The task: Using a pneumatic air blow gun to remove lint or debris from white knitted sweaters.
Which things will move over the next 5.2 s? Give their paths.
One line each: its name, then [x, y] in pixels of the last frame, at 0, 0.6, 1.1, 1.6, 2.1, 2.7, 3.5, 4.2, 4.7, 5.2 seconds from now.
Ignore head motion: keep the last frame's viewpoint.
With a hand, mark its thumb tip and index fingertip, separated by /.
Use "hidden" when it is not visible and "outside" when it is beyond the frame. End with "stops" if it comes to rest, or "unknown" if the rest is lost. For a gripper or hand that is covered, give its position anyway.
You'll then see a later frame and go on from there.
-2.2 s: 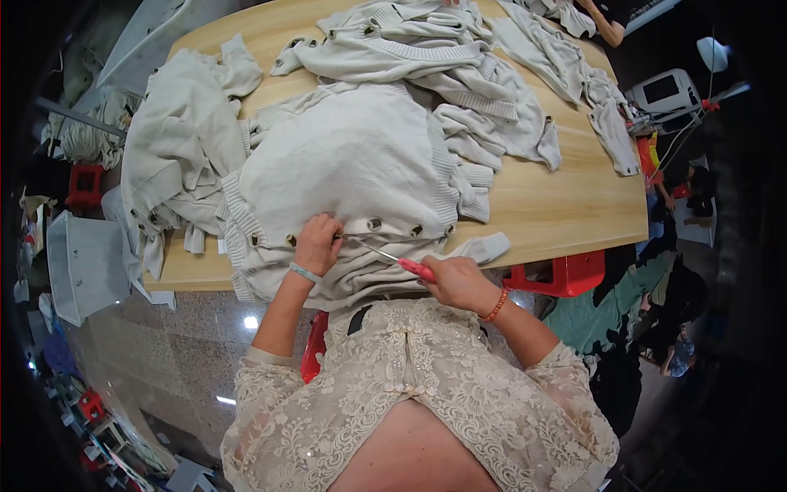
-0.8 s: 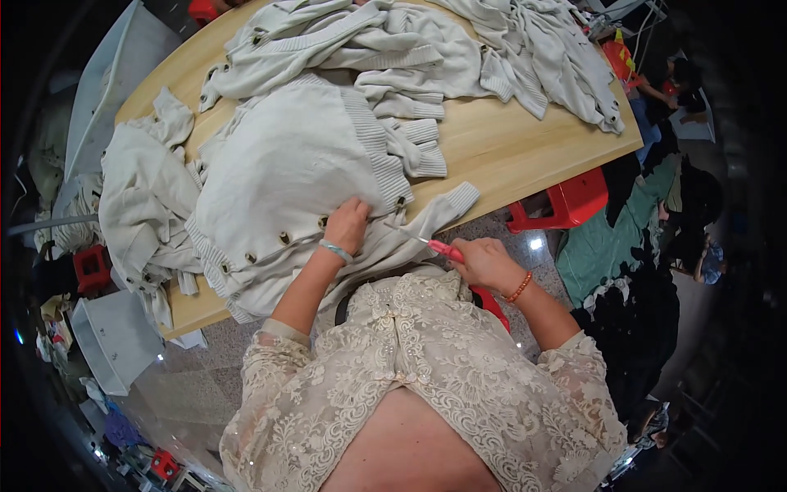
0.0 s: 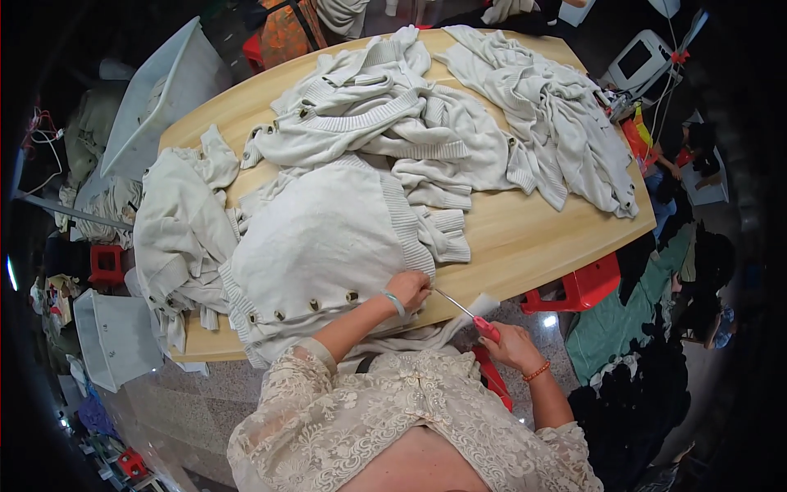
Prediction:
red-handled scissors: [473, 319] [474, 301] [473, 299] [468, 153] [521, 170] [655, 231] [411, 306] [446, 273] [457, 169] [461, 250]
white buttoned knit sweater: [326, 244] [359, 131] [367, 125] [400, 111] [429, 141] [487, 115] [329, 243] [309, 254] stops
left hand: [426, 290]/[424, 287] [339, 152]/[338, 135] [350, 196]/[360, 177] [381, 161]/[416, 122] outside/[499, 1] unknown
right hand: [485, 340]/[490, 330] [484, 324]/[491, 319] [478, 323]/[482, 316] [419, 204]/[450, 184] [490, 214]/[495, 186] [614, 242]/[625, 233] [437, 318]/[428, 306] [463, 301]/[463, 284] [478, 197]/[487, 190] [476, 271]/[484, 262]

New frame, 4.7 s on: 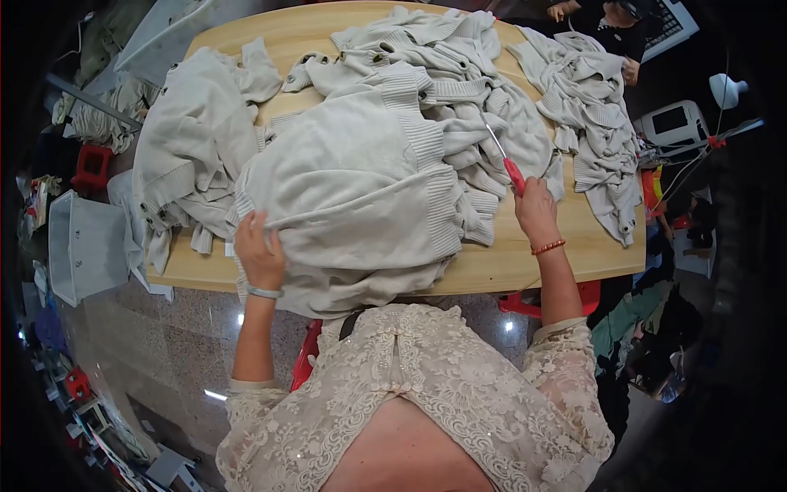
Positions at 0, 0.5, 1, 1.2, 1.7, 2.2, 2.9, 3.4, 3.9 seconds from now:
red-handled scissors: [507, 159] [494, 234] [425, 239] [365, 255] [341, 251] [364, 266] [427, 54] [399, 49] [491, 72]
white buttoned knit sweater: [347, 191] [336, 190] [335, 194] [340, 194] [333, 196] [342, 188] [331, 170] [345, 179] [307, 138]
left hand: [275, 232]/[266, 212] [429, 220]/[435, 189] [347, 228]/[319, 194] [288, 239]/[276, 216] [274, 264]/[256, 241] [262, 227]/[263, 212] [291, 249]/[298, 232] [289, 183]/[282, 177] [186, 195]/[174, 175]
right hand: [518, 190]/[527, 186] [504, 258]/[513, 251] [452, 265]/[454, 250] [398, 272]/[400, 257] [374, 269]/[378, 254] [395, 288]/[394, 272] [424, 91]/[432, 93] [388, 89]/[411, 75] [481, 114]/[481, 103]

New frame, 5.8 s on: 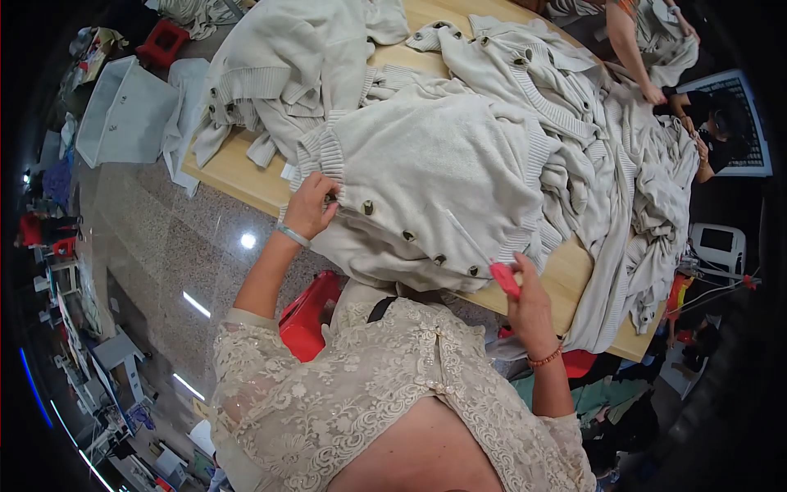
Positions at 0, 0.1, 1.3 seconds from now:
red-handled scissors: [492, 264] [455, 274] [458, 270]
left hand: [332, 204]/[334, 190] [331, 204]/[332, 192] [398, 235]/[398, 216]
right hand: [510, 290]/[515, 265] [481, 290]/[476, 270] [476, 294]/[476, 278]

